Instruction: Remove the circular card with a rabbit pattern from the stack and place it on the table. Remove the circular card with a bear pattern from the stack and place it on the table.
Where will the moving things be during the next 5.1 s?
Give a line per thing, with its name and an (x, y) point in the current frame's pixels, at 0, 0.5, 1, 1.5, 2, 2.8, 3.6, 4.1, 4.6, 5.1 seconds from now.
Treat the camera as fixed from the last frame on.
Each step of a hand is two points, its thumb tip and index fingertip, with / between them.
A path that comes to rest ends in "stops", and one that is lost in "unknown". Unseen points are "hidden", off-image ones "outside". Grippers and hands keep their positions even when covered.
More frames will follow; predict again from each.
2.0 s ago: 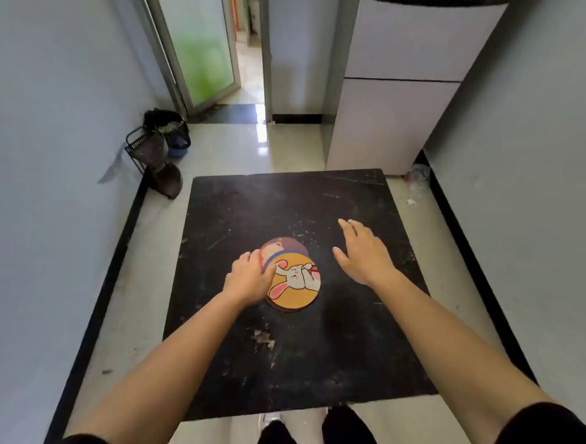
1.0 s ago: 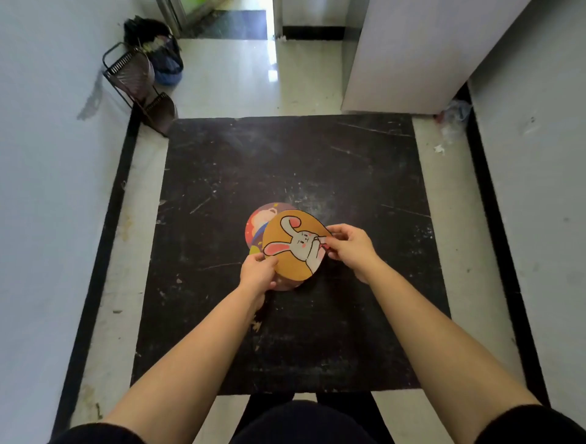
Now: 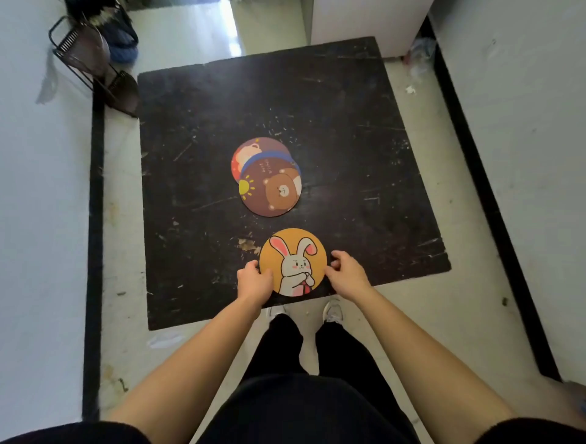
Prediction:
brown round bear card with sun: (270, 187) (270, 187) (270, 187) (270, 187) (270, 187) (270, 187) (270, 187) (270, 182) (277, 190) (285, 152)
left hand: (265, 271)/(259, 264) (270, 278)/(263, 266) (273, 199)/(257, 175) outside outside outside (306, 123)/(283, 149) (281, 187)/(274, 217) (288, 199)/(282, 215) (296, 178)/(284, 182)
right hand: (324, 265)/(332, 252) (326, 278)/(325, 250) (347, 195)/(363, 169) outside outside outside (290, 32)/(264, 14) (273, 135)/(254, 138) (281, 158)/(268, 160) (291, 118)/(297, 118)

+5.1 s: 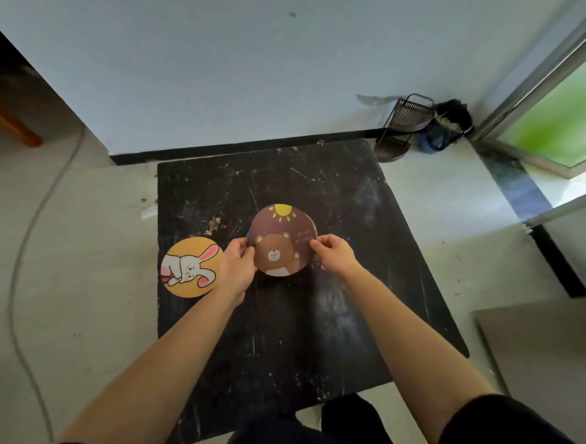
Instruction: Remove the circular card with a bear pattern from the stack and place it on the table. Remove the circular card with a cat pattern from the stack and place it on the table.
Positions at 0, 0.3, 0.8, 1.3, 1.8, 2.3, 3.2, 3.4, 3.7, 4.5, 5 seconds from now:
brown round bear card with sun: (282, 240) (296, 265) (315, 356) (315, 357) (318, 349) stops
left hand: (249, 247)/(249, 239) (259, 274)/(258, 265) (286, 371)/(279, 361) (289, 374)/(280, 361) (289, 312)/(275, 303) (343, 97)/(301, 34) outside outside (533, 80)/(503, 55) (338, 151)/(308, 164) (320, 224)/(310, 252)
right hand: (311, 241)/(312, 246) (333, 268)/(335, 273) (351, 359)/(348, 357) (358, 365)/(346, 344) (356, 312)/(360, 292) (475, 101)/(537, 30) outside outside outside (334, 97)/(311, 69) (296, 174)/(273, 172)

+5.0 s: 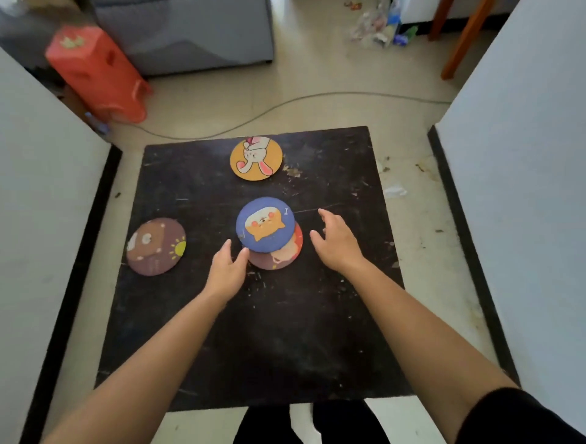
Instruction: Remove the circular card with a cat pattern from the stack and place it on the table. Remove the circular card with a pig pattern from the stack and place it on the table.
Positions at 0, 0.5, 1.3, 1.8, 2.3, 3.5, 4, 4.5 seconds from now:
blue round cat card: (266, 224) (266, 227) (254, 278) (252, 339) (260, 348) (252, 354) stops
left hand: (246, 248)/(226, 239) (242, 222)/(227, 219) (231, 268)/(223, 247) (233, 343)/(235, 337) (233, 349)/(226, 334) (202, 263)/(188, 236) (269, 206)/(251, 168) (473, 242)/(435, 204)
right hand: (312, 231)/(321, 208) (288, 224)/(297, 205) (278, 281)/(276, 273) (279, 331)/(287, 310) (292, 362)/(289, 344) (291, 261)/(309, 233) (350, 210)/(388, 161) (547, 229)/(584, 177)

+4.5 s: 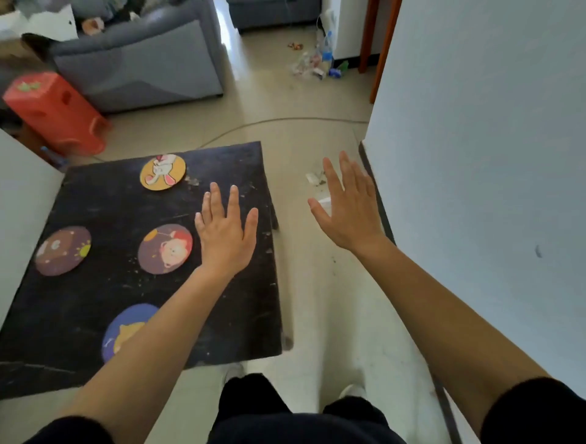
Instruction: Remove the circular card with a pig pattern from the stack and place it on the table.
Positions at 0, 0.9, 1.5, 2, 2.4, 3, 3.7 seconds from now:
mauve round card with pink animal and balloon: (166, 249) (166, 249) (166, 249) (174, 242) (176, 222) (238, 227) (241, 229)
left hand: (252, 211)/(233, 187) (189, 176)/(161, 176) (173, 256)/(177, 270) (180, 256)/(178, 259) (180, 245)/(175, 246) (233, 248)/(238, 242) (254, 249)/(247, 250)
right hand: (311, 199)/(329, 159) (221, 139)/(214, 107) (164, 214)/(145, 209) (167, 224)/(168, 230) (180, 199)/(179, 205) (241, 207)/(237, 211) (249, 204)/(237, 213)

